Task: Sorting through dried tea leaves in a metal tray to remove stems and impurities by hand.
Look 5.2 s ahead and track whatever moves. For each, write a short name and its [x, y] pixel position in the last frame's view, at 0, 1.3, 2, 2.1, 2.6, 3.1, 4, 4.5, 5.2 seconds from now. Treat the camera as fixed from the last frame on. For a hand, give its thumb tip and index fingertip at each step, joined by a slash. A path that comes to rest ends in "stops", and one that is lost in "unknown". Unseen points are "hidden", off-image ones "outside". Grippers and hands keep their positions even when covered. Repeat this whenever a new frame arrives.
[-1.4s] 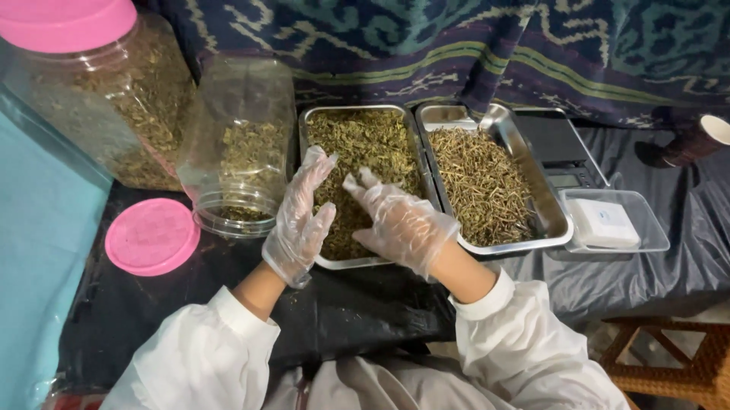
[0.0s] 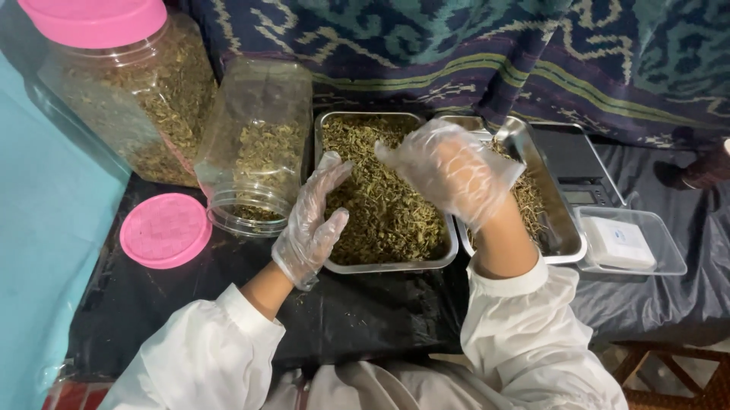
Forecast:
right hand: [423, 161]/[402, 153] [430, 161]/[417, 160] [425, 193]/[425, 200] [434, 196]/[434, 201] [425, 202]/[421, 202] [438, 182]/[438, 184] [458, 168]/[450, 168] [475, 162]/[462, 164] [513, 155]/[488, 157]

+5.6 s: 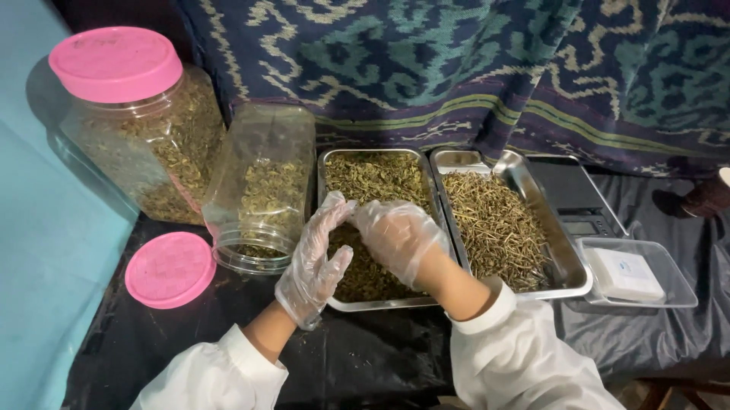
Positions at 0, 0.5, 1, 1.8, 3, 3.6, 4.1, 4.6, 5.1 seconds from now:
pile of dried green tea leaves: [379, 196] [379, 196] [379, 196] [379, 196] [379, 196] [379, 196] [379, 196] [379, 196] [399, 237]
left hand: [349, 249]/[334, 205] [349, 254]/[331, 209] [348, 254]/[334, 211] [345, 259]/[335, 217] [352, 266]/[343, 218] [348, 264]/[340, 220] [350, 263]/[342, 222] [370, 262]/[364, 219] [397, 203]/[368, 167]
right hand: [385, 208]/[387, 192] [420, 169]/[432, 159] [418, 199]/[414, 203] [410, 236]/[400, 232] [386, 218]/[389, 192] [413, 235]/[404, 216] [416, 220]/[410, 215] [482, 199]/[490, 193] [493, 194]/[509, 206]

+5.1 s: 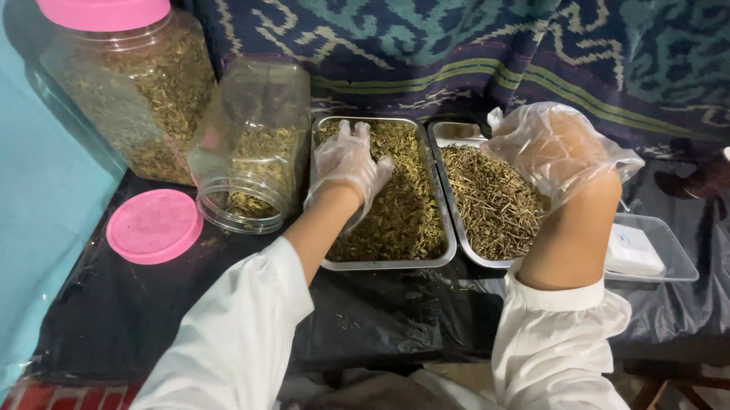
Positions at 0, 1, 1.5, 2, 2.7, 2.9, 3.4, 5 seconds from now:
pile of dried green tea leaves: [391, 198] [384, 197] [397, 194] [399, 198] [388, 202] [377, 206] stops
left hand: [389, 158]/[361, 123] [401, 154]/[374, 147] [433, 168]/[381, 131] [430, 177]/[394, 141] [403, 175]/[392, 160] [407, 148]/[401, 136] [390, 138]/[390, 113] [374, 145]/[376, 108]
right hand: [489, 143]/[505, 158] [495, 131]/[493, 126] [488, 137]/[487, 131] [477, 147]/[486, 161] [450, 155]/[448, 160] [422, 152]/[415, 143] [383, 156]/[392, 126] [423, 159]/[419, 154]

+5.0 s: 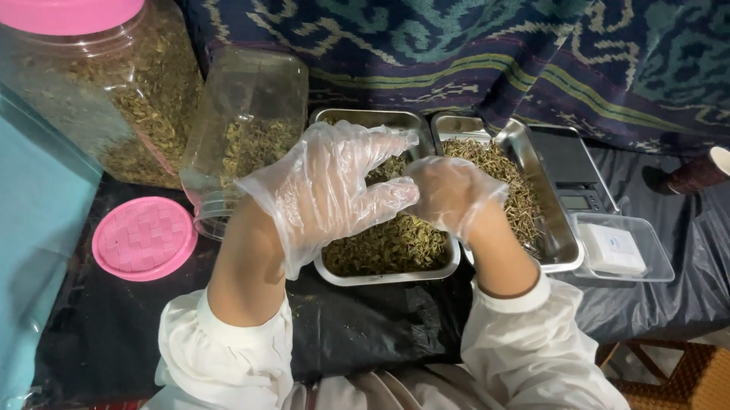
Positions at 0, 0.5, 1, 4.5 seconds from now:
right hand: [445, 176]/[441, 172] [575, 183]/[442, 163] [636, 188]/[510, 163] [474, 224]/[435, 203]

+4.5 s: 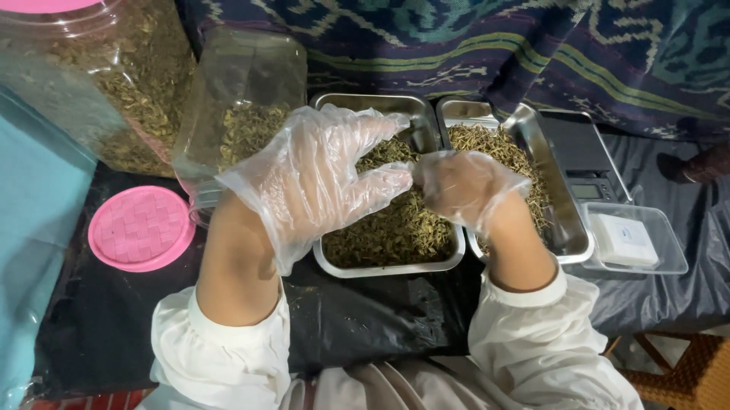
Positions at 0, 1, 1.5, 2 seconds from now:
right hand: [480, 214]/[438, 191] [420, 173]/[416, 178] [448, 143]/[452, 138] [489, 227]/[451, 187]

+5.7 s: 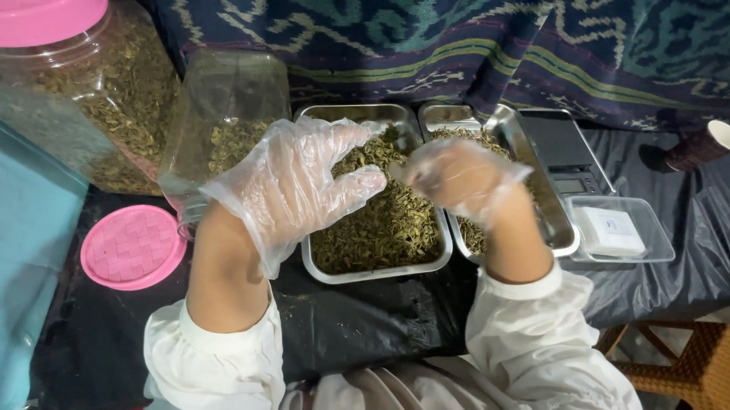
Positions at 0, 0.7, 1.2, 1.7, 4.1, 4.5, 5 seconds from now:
right hand: [520, 164]/[421, 179] [467, 184]/[441, 188] [504, 135]/[511, 157] [430, 156]/[403, 149] [451, 194]/[415, 192] [467, 174]/[456, 167] [499, 140]/[510, 148]

